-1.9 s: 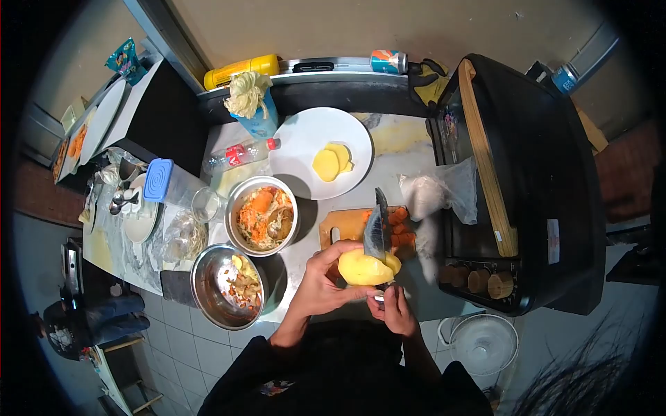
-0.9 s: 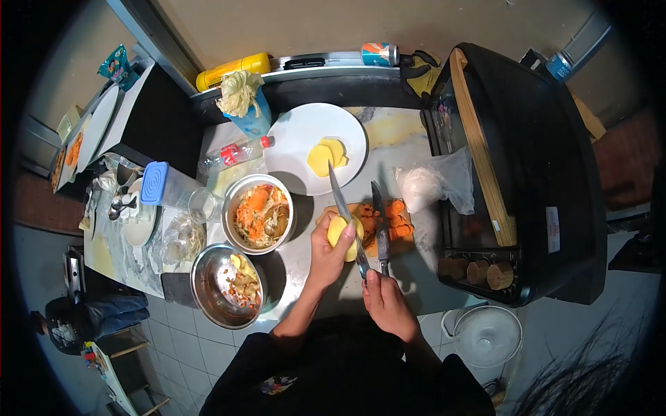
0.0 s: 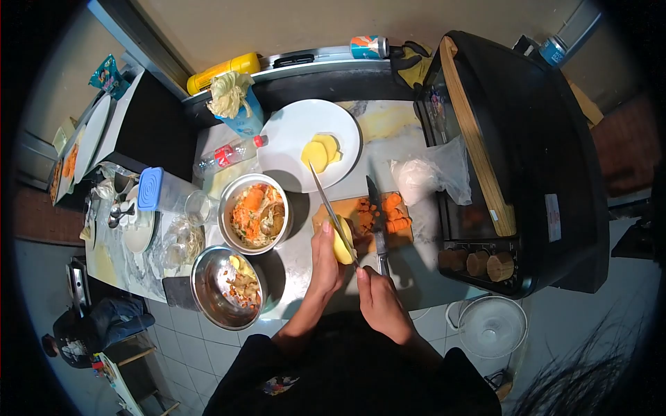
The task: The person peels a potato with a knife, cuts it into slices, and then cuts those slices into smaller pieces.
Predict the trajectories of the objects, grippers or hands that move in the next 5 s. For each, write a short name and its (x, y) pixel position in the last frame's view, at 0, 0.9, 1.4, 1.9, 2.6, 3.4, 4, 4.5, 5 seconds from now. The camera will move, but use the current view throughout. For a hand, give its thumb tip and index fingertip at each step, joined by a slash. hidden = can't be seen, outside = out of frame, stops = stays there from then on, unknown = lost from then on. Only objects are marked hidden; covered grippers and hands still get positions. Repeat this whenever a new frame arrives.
large kitchen knife: (335, 218) (332, 224) (330, 230) (331, 221) (336, 226) (335, 229) stops
right hand: (361, 271)/(360, 284) (352, 263)/(356, 273) (350, 268)/(358, 279) (351, 259)/(358, 269) (352, 260)/(358, 272) (352, 262)/(359, 274) (351, 263)/(359, 274) (351, 264)/(359, 274) (353, 269)/(360, 279)

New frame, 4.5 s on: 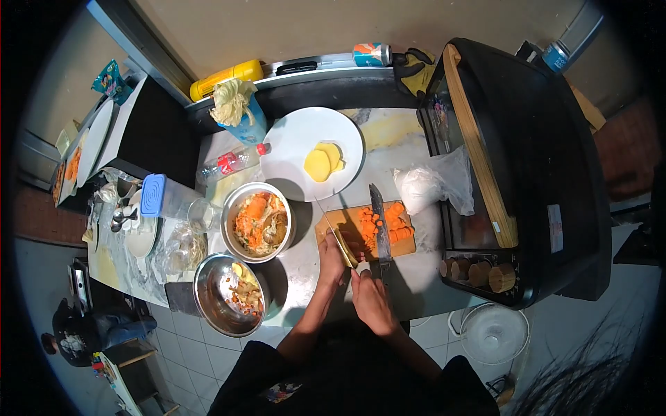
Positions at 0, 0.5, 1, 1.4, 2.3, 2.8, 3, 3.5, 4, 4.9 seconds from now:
large kitchen knife: (336, 238) (335, 242) (336, 238) (339, 228) (339, 226) (336, 226) (339, 225) (335, 232) (333, 229) (333, 234)
peeled potato: (341, 246) (337, 241) stops
left hand: (327, 228)/(348, 235) (319, 224)/(340, 229) (323, 226)/(345, 234) (345, 230)/(332, 215) (346, 228)/(331, 214) (345, 229)/(334, 219) (346, 228)/(335, 216) (335, 224)/(336, 220) (329, 223)/(341, 235) (323, 223)/(342, 231)

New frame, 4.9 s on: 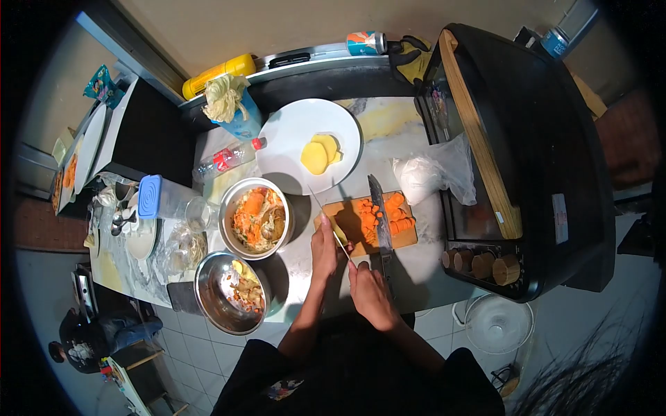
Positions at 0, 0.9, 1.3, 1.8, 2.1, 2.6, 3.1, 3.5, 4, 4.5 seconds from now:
large kitchen knife: (332, 228) (332, 224) (331, 224) (336, 213) (336, 213) (335, 216) (330, 226) (330, 220) (325, 218) (327, 230)
left hand: (321, 217)/(342, 224) (339, 221)/(343, 218) (334, 220)/(344, 221) (347, 238)/(341, 211) (356, 244)/(337, 213) (345, 241)/(337, 217) (329, 228)/(332, 216) (331, 225)/(338, 221) (324, 224)/(336, 220) (316, 222)/(332, 217)
right hand: (351, 265)/(360, 277) (351, 262)/(358, 272) (349, 262)/(355, 273) (356, 255)/(359, 267) (358, 259)/(358, 270) (355, 263)/(357, 275) (352, 270)/(354, 282) (350, 262)/(352, 275) (346, 258)/(348, 268) (347, 267)/(351, 279)

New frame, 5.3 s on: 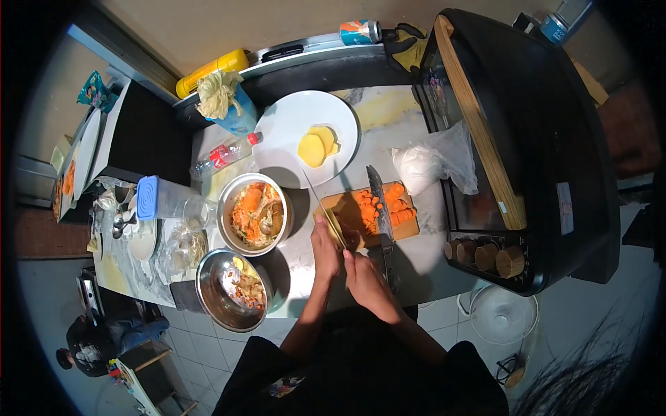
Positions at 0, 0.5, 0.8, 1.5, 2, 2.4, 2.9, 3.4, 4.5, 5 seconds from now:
large kitchen knife: (327, 214) (335, 210) (331, 206) (331, 209) (332, 212) (330, 210) (328, 208) (311, 210) (296, 121) (305, 121)
peeled potato: (333, 227) (333, 225) (332, 227) (333, 228) (334, 228) (333, 228) (334, 228) (316, 220) (295, 128) (291, 135)
left hand: (315, 216)/(338, 215) (331, 215)/(339, 206) (332, 217)/(337, 209) (334, 224)/(337, 210) (342, 226)/(337, 207) (341, 224)/(337, 210) (344, 226)/(335, 206) (320, 212)/(320, 196) (292, 114)/(301, 118) (293, 120)/(296, 127)
right hand: (347, 252)/(350, 264) (358, 248)/(359, 267) (351, 250)/(353, 266) (351, 252)/(352, 267) (352, 254)/(353, 267) (350, 253)/(350, 264) (348, 250)/(350, 260) (339, 252)/(347, 263) (314, 145)/(320, 164) (321, 144)/(327, 163)

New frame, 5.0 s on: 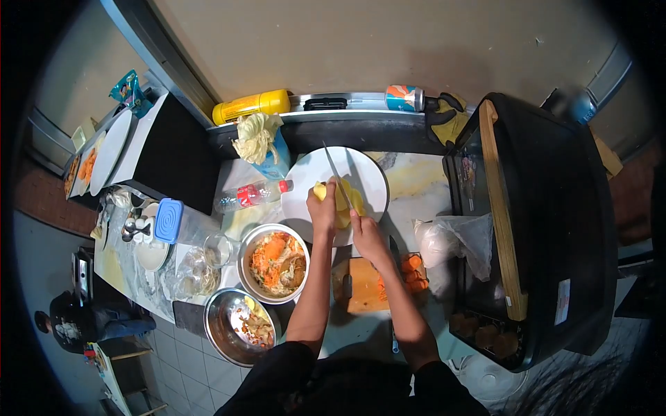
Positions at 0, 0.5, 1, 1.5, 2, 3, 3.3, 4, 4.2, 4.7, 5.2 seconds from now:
large kitchen knife: (340, 183) (374, 195) (385, 250) (371, 277) (377, 283) (386, 290) (385, 286) (364, 288) (354, 288) (370, 292) (362, 300)
peeled potato: (324, 192) (323, 200) (344, 255) (352, 288) (354, 306) (341, 311) (338, 304) (336, 302) (338, 298) (345, 308) (344, 319)
left hand: (329, 179)/(329, 185) (299, 180)/(326, 182) (316, 233)/(344, 232) (336, 280)/(353, 273) (339, 298)/(348, 280) (340, 321)/(346, 283) (324, 295)/(360, 284) (318, 278)/(352, 286) (319, 279)/(351, 289) (345, 309)/(344, 290) (333, 327)/(348, 296)
right hand: (353, 210)/(354, 227) (384, 228)/(378, 254) (394, 292)/(385, 317) (380, 322)/(373, 338) (383, 331)/(374, 347) (387, 337)/(380, 352) (389, 334)/(381, 350) (377, 334)/(371, 349) (368, 334)/(364, 347) (378, 339)/(366, 350) (368, 348)/(364, 352)

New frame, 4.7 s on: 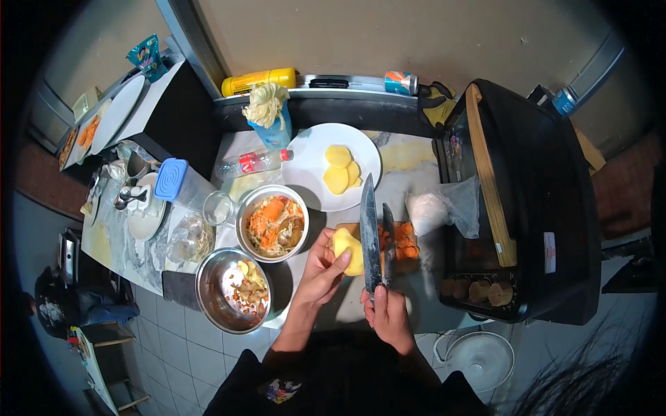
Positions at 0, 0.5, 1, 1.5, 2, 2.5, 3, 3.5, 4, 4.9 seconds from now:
large kitchen knife: (370, 239) (363, 246) (335, 264) (342, 260) (351, 249) (363, 240) (367, 247) (368, 241) (384, 243) (390, 243)
peeled potato: (348, 252) (349, 258) (346, 265) (349, 262) (353, 259) (364, 265) (364, 266) (361, 261) (367, 258) (371, 252)
left hand: (348, 251)/(346, 235) (339, 263)/(352, 239) (335, 276)/(349, 252) (339, 271)/(350, 245) (347, 269)/(357, 237) (353, 274)/(364, 240) (355, 276)/(365, 256) (363, 275)/(366, 252) (358, 266)/(368, 246) (367, 254)/(367, 242)
right hand: (379, 285)/(366, 302) (370, 295)/(365, 301) (364, 305)/(365, 303) (366, 303)/(368, 300) (370, 299)/(376, 297) (377, 293)/(375, 290) (380, 295)/(376, 294) (379, 292)/(375, 297) (384, 288)/(378, 299) (387, 287)/(379, 299)

